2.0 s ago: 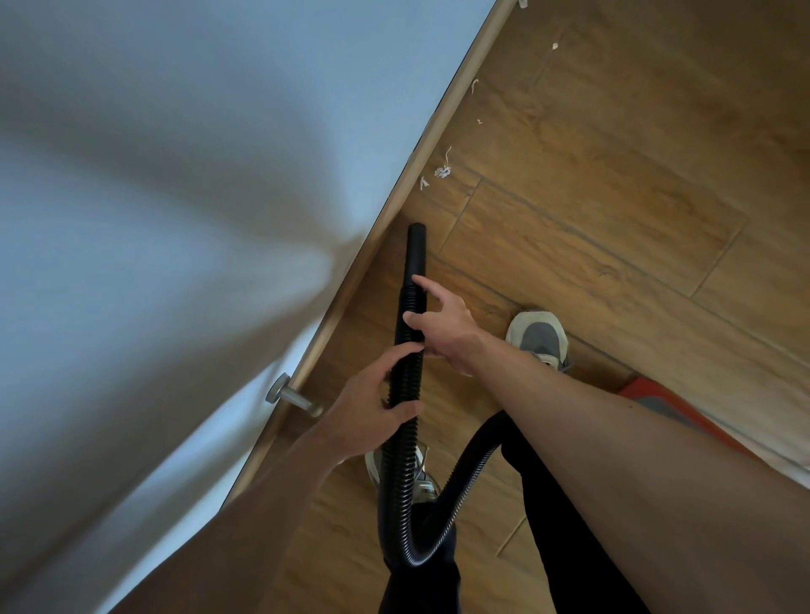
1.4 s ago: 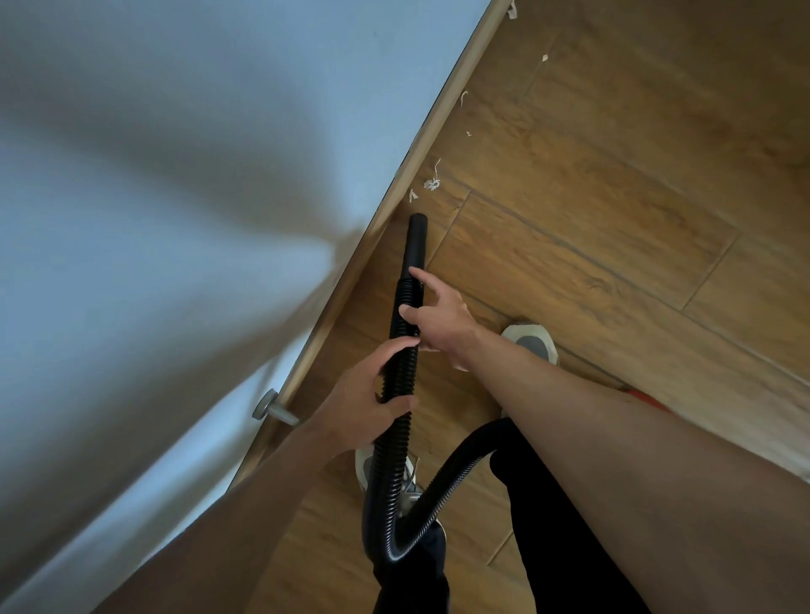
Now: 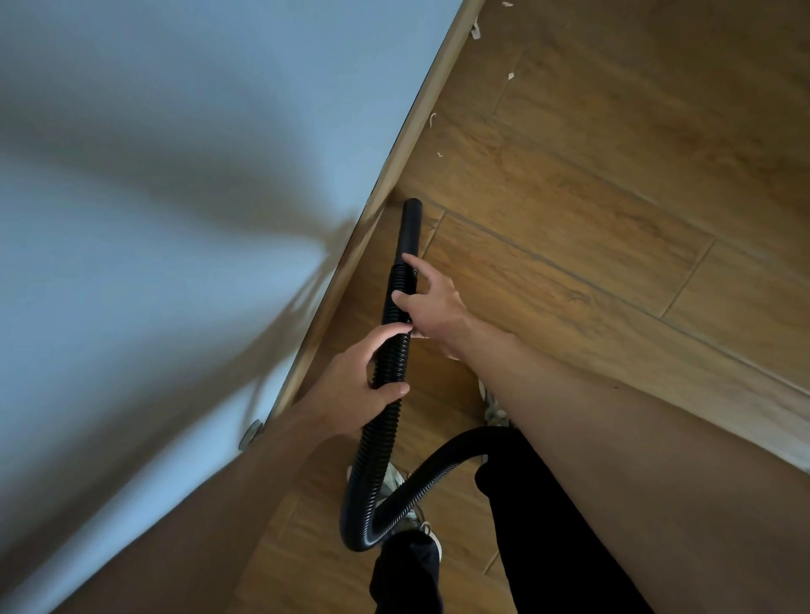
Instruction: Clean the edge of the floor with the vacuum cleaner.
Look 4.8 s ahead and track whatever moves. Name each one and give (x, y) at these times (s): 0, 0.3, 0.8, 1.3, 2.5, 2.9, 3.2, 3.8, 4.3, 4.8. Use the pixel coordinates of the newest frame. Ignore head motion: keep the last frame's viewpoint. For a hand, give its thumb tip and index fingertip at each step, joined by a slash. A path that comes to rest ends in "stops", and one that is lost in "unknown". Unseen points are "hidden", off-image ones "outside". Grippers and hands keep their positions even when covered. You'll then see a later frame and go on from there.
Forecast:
black ribbed vacuum hose: (380, 424) (386, 417) (393, 407) (399, 390) (416, 349) (432, 327) (447, 284) (441, 281) (433, 262) (440, 254)
left hand: (405, 382)/(413, 325) (416, 373)/(423, 316) (424, 365)/(436, 310) (432, 343)/(440, 287) (448, 293)/(453, 236) (468, 265)/(476, 205) (501, 216)/(512, 153) (500, 215)/(516, 156) (488, 189)/(500, 130) (488, 194)/(503, 131)
right hand: (395, 296)/(402, 253) (402, 288)/(409, 243) (411, 277)/(422, 234) (417, 260)/(427, 215) (427, 216)/(429, 172) (449, 188)/(451, 147) (478, 148)/(486, 110) (490, 150)/(502, 112) (475, 124)/(481, 88) (479, 121)/(484, 82)

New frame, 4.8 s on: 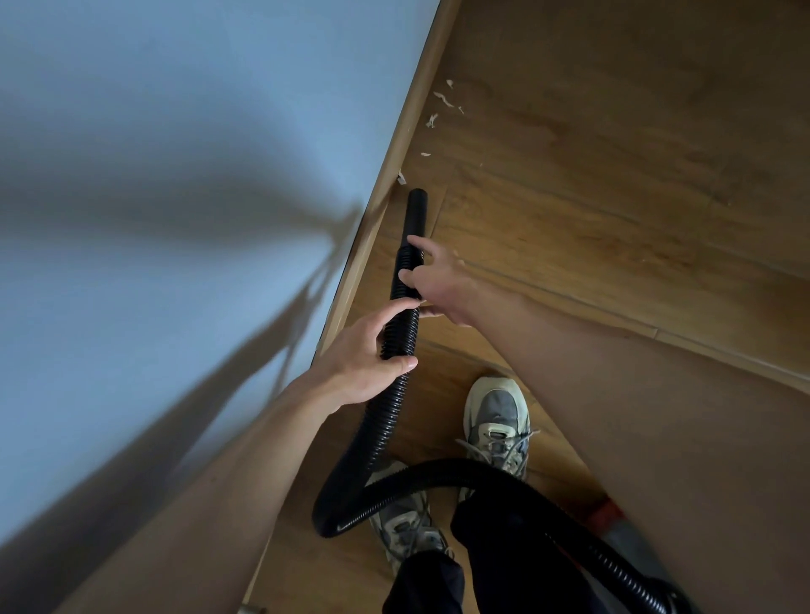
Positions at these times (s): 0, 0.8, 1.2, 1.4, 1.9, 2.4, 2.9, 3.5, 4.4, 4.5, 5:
black ribbed vacuum hose: (381, 413) (388, 386) (402, 370) (405, 362) (410, 358) (407, 352) (415, 341) (448, 329) (411, 371) (414, 371) (423, 365)
left hand: (415, 357)/(421, 297) (419, 327)/(421, 269) (436, 304)/(437, 248) (439, 295)/(440, 239) (448, 289)/(453, 233) (440, 277)/(442, 222) (448, 269)/(449, 213) (493, 258)/(495, 205) (463, 306)/(475, 248) (465, 303)/(475, 246) (463, 291)/(460, 228)
right hand: (404, 278)/(407, 237) (402, 250)/(405, 210) (417, 232)/(418, 191) (420, 224)/(421, 185) (432, 220)/(433, 180) (418, 212)/(417, 173) (428, 204)/(425, 164) (479, 193)/(480, 154) (456, 236)/(461, 200) (455, 232)/(460, 196) (439, 217)/(435, 179)

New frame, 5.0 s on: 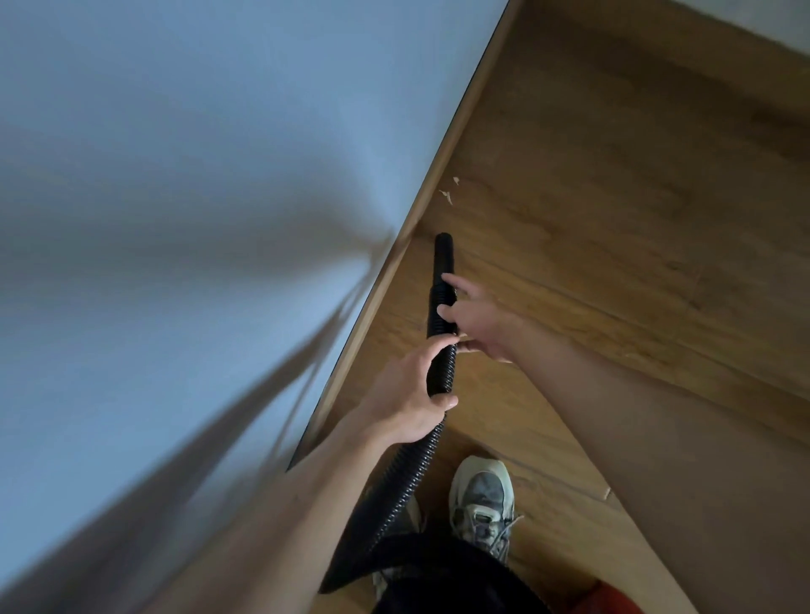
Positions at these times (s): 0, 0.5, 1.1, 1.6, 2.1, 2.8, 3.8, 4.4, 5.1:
black ribbed vacuum hose: (415, 458) (425, 431) (429, 404) (417, 404) (421, 384) (435, 342) (476, 314) (458, 293) (460, 314)
left hand: (458, 395)/(459, 332) (477, 364)/(482, 300) (476, 345)/(489, 287) (458, 344)/(466, 288) (464, 319)/(471, 265) (476, 286)/(482, 236) (522, 260)/(531, 214) (495, 231)/(498, 187) (507, 265)/(520, 217)
right hand: (440, 311)/(438, 273) (463, 285)/(460, 251) (466, 270)/(463, 237) (447, 272)/(446, 238) (453, 252)/(449, 218) (465, 224)/(461, 187) (515, 202)/(512, 167) (484, 178)/(481, 140) (510, 209)/(515, 176)

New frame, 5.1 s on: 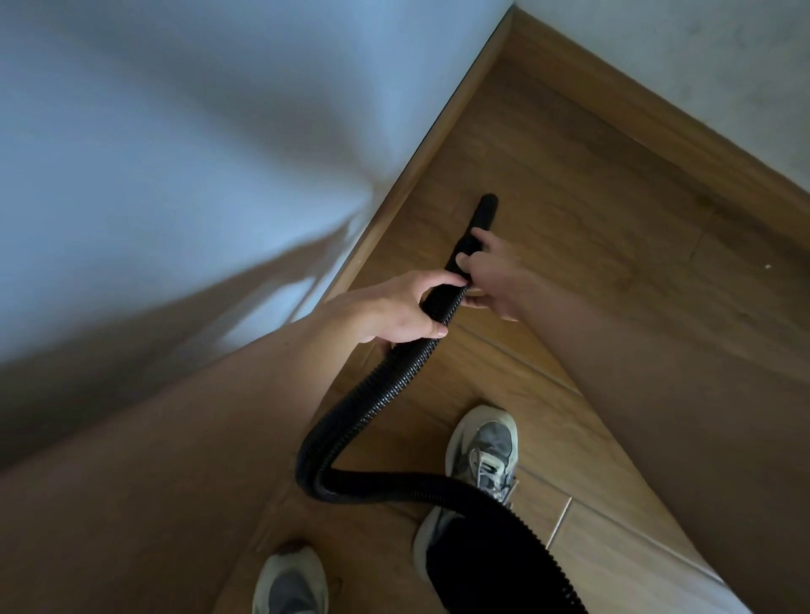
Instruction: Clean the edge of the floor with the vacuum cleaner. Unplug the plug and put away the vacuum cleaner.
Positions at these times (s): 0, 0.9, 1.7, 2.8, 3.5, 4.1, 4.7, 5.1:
black ribbed vacuum hose: (392, 373) outside outside outside outside outside outside outside
left hand: (445, 330)/(466, 278) (431, 510)/(510, 438) outside outside outside outside outside outside
right hand: (460, 265)/(469, 229) (511, 383)/(552, 329) outside outside outside outside outside outside

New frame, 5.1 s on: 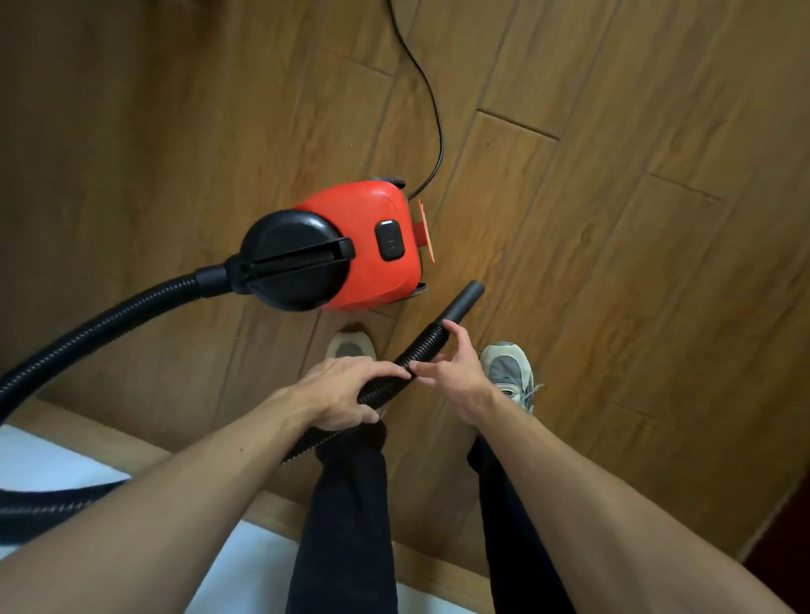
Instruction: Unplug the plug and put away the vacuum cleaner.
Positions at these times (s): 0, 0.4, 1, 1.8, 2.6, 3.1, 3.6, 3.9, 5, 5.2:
black ribbed vacuum hose: (316, 433) (338, 447) (353, 447) outside hidden hidden hidden hidden hidden hidden
left hand: (381, 412)/(411, 364) (386, 421)/(419, 383) (378, 424)/(401, 377) outside unknown
right hand: (410, 370)/(436, 323) (423, 385)/(448, 339) (420, 378)/(447, 348) (122, 329)/outside unknown

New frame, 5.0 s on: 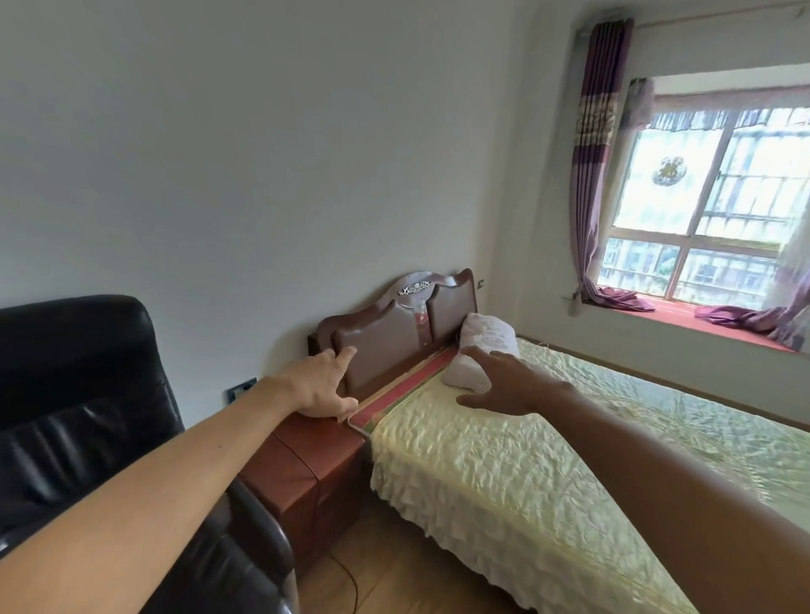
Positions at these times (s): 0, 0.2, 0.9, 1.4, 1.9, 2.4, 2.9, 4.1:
left hand: (360, 400)/(355, 341) (355, 365)/(348, 316) (330, 331)/(320, 301) (304, 317)/(292, 295) (282, 341)/(264, 324) (282, 389)/(263, 380) (277, 415)/(261, 409) (280, 419)/(271, 409)
right hand: (456, 398)/(461, 346) (447, 364)/(450, 325) (377, 327)/(372, 302) (346, 314)/(341, 295) (308, 327)/(298, 314) (286, 364)/(278, 356) (258, 389)/(257, 385) (249, 390)/(252, 391)

